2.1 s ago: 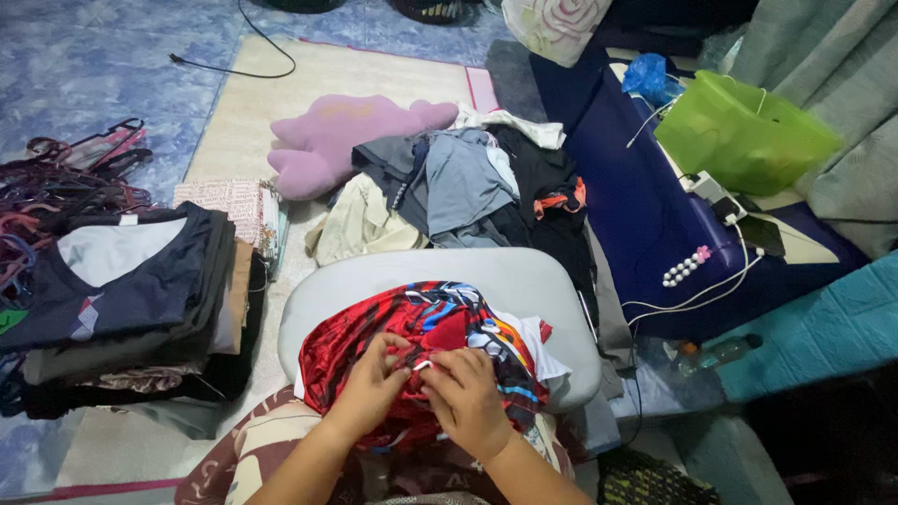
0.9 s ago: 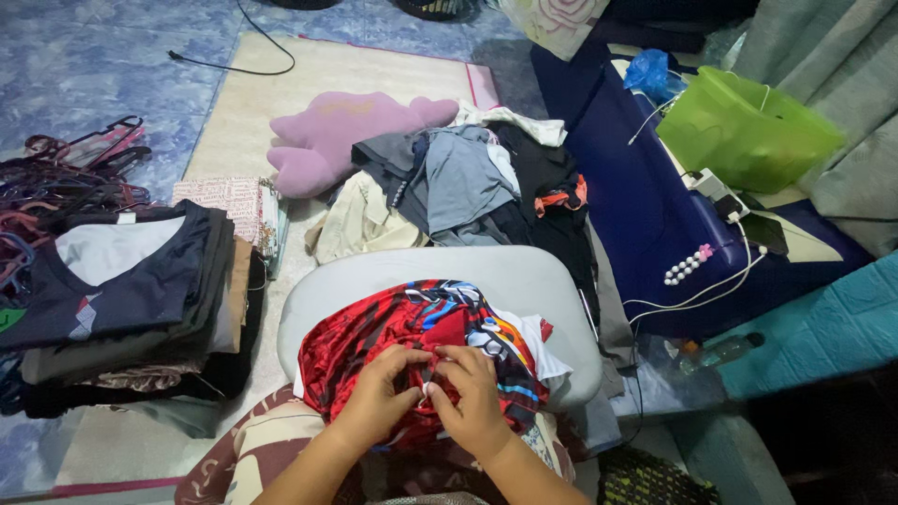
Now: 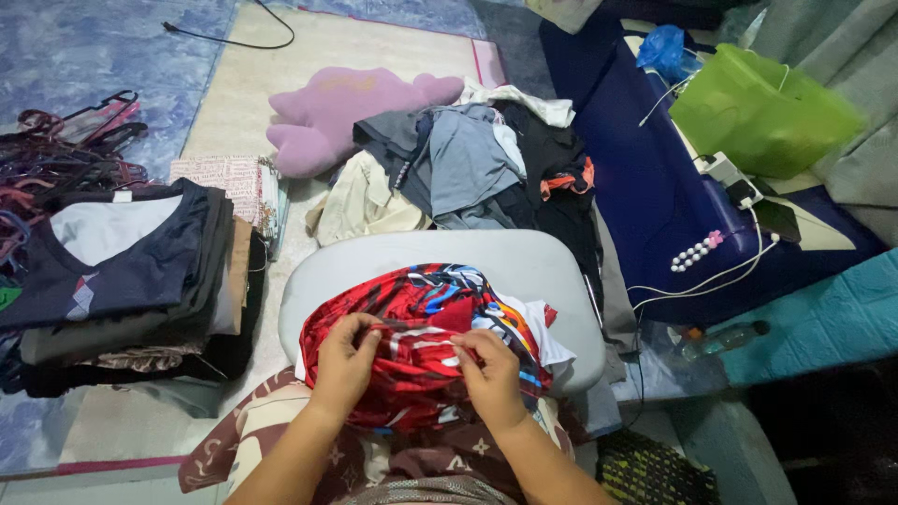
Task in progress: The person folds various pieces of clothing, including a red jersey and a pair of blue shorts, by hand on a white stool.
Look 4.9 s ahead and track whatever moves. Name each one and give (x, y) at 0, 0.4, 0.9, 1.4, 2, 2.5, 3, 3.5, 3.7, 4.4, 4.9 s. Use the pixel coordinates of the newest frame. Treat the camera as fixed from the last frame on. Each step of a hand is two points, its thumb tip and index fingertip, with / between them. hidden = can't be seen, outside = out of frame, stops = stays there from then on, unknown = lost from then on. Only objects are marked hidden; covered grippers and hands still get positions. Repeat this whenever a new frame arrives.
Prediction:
left hand: (378, 329)/(378, 325) (423, 370)/(413, 355) (396, 358)/(395, 345) (395, 359)/(399, 338) (324, 306)/(287, 276) (396, 335)/(396, 324) (372, 338)/(381, 302) (417, 372)/(401, 341) (404, 337)/(394, 336) (366, 335)/(368, 323) (417, 375)/(408, 351)
right hand: (458, 349)/(457, 341) (457, 354)/(453, 348) (454, 368)/(449, 351) (490, 344)/(478, 327) (486, 337)/(502, 304) (506, 337)/(513, 324) (508, 325)/(523, 306) (479, 347)/(496, 311) (504, 326)/(504, 319) (559, 327)/(559, 315) (471, 345)/(476, 338)

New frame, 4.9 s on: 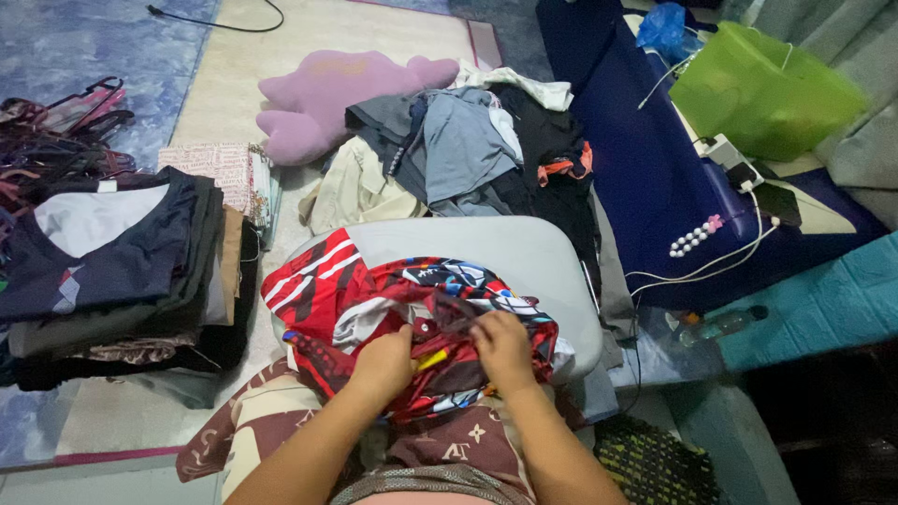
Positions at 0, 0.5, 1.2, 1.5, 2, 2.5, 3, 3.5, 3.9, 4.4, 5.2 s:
left hand: (414, 364)/(405, 341) (449, 349)/(451, 332) (404, 314)/(417, 309) (402, 334)/(384, 319) (412, 354)/(418, 308) (365, 320)/(350, 272) (428, 354)/(427, 336) (391, 336)/(406, 334) (407, 344)/(408, 330) (392, 314)/(396, 311) (407, 356)/(405, 358)
right hand: (469, 334)/(474, 327) (491, 309)/(476, 310) (467, 355)/(475, 327) (512, 324)/(508, 302) (446, 346)/(452, 329) (498, 325)/(498, 319) (459, 338)/(460, 332) (472, 342)/(469, 323) (464, 347)/(455, 334) (463, 339)/(468, 337) (462, 334)/(465, 332)

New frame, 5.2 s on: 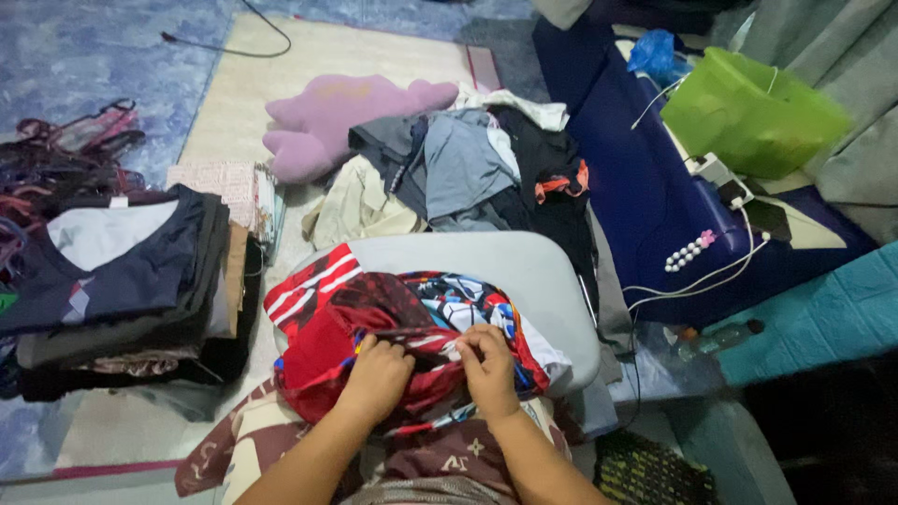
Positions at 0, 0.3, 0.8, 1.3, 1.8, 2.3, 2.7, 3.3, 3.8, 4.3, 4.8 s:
red printed sports jersey: (413, 339) (414, 342) (411, 342) (411, 344) (404, 344) (406, 349) (408, 347) (404, 350) (404, 345) (400, 346) (385, 346)
left hand: (405, 367)/(404, 370) (405, 362)/(409, 361) (336, 307)/(326, 307) (351, 335)/(357, 323) (272, 307)/(259, 297) (362, 355)/(367, 330) (356, 337)/(357, 319) (348, 337)/(349, 328) (322, 325)/(324, 326) (303, 318)/(303, 312) (233, 320)/(230, 313)
right hand: (459, 344)/(462, 343) (458, 346)/(460, 335) (469, 336)/(487, 310) (525, 326)/(528, 325) (533, 330)/(548, 311) (488, 339)/(490, 334) (472, 348)/(479, 326) (506, 335)/(505, 323) (497, 331)/(497, 322) (502, 335)/(507, 329) (536, 320)/(539, 320)

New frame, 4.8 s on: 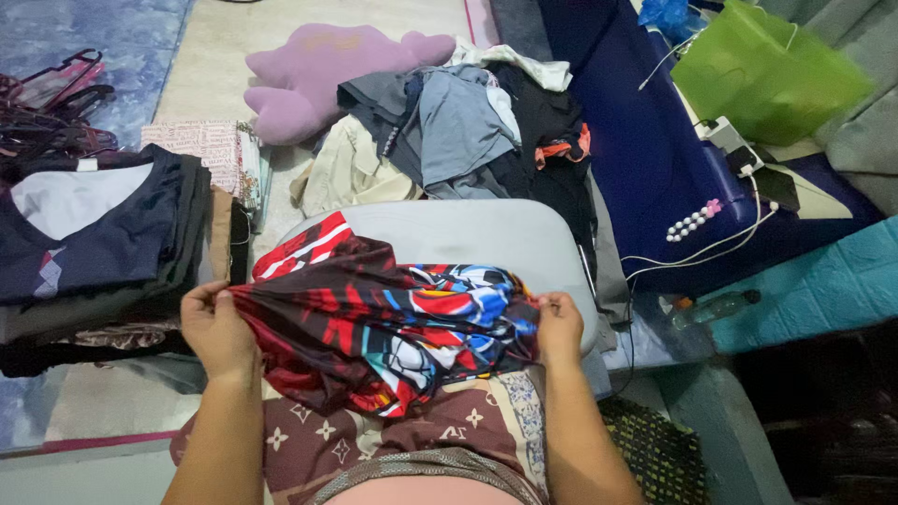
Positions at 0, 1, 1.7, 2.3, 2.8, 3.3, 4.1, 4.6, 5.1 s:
red printed sports jersey: (384, 320) (391, 319) (371, 350) (427, 201) (466, 238) (445, 279) (441, 280) (440, 277) (445, 272)
left hand: (225, 292)/(222, 285) (208, 287)/(205, 281) (315, 367)/(326, 332) (283, 246)/(286, 239) (306, 307)/(329, 277) (338, 309)/(320, 298) (316, 312)/(301, 321) (320, 296)/(313, 290) (307, 280)/(299, 285)
right hand: (538, 296)/(541, 295) (554, 310)/(554, 300) (447, 398)/(429, 373) (601, 269)/(601, 254) (672, 257)/(668, 252) (600, 300)/(614, 284) (512, 317)/(518, 314) (490, 319)/(494, 314) (504, 317)/(508, 314)

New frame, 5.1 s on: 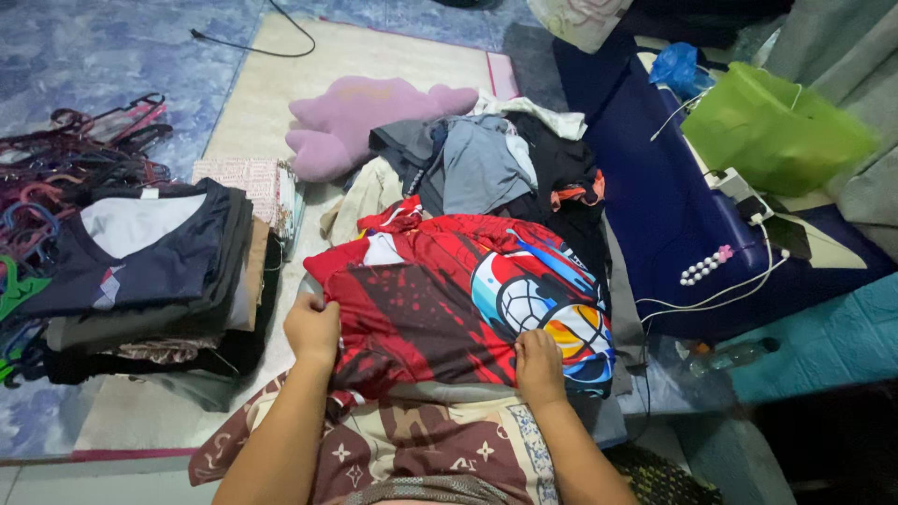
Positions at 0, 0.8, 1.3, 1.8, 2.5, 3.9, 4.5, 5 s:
red printed sports jersey: (460, 300) (459, 302) (455, 295) (461, 299) (449, 295) (440, 281) (444, 285) (456, 306)
left hand: (331, 304)/(323, 309) (357, 304)/(353, 305) (280, 300)/(278, 301) (343, 320)/(314, 319) (315, 300)/(318, 290) (344, 326)/(344, 314) (293, 339)/(297, 324) (350, 423)/(357, 397)
right hand: (517, 345)/(520, 342) (517, 346)/(520, 343) (541, 338)/(546, 336) (545, 336)/(550, 333) (535, 351)/(536, 334) (535, 350)/(533, 334) (610, 358)/(605, 330) (664, 375)/(667, 379)

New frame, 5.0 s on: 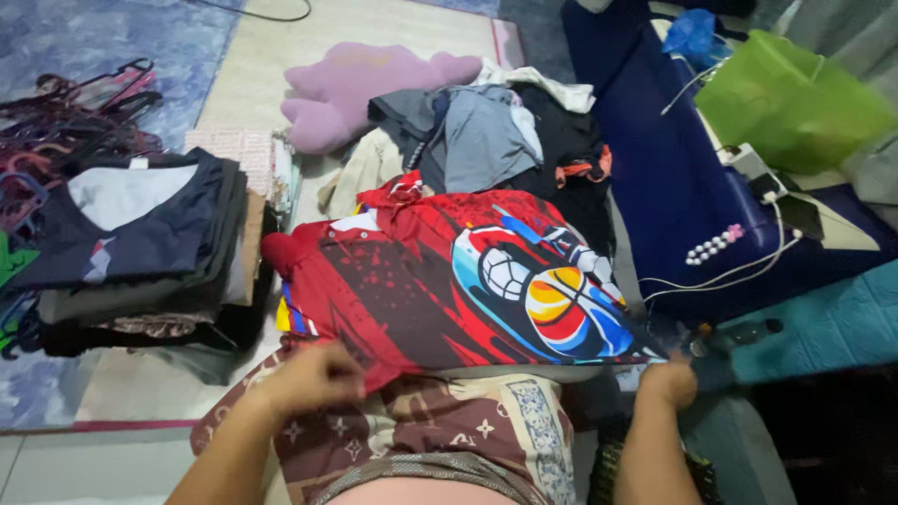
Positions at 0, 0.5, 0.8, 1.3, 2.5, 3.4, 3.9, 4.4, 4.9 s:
red printed sports jersey: (456, 288) (442, 288) (437, 289) (438, 290) (443, 274) (432, 267) (432, 270) (420, 279) (419, 282)
left hand: (348, 405)/(355, 379) (296, 297)/(284, 310) (272, 297)/(274, 295) (267, 303)/(265, 298) (315, 309)/(321, 290) (289, 274)/(289, 271) (264, 257)/(269, 249) (187, 252)/(189, 246) (233, 270)/(239, 263)
right hand: (664, 358)/(668, 362) (538, 306)/(547, 281) (535, 311)/(538, 289) (547, 307)/(550, 304) (567, 320)/(562, 303) (563, 296)/(562, 289) (547, 324)/(552, 310) (536, 338)/(538, 318) (556, 312)/(560, 310)

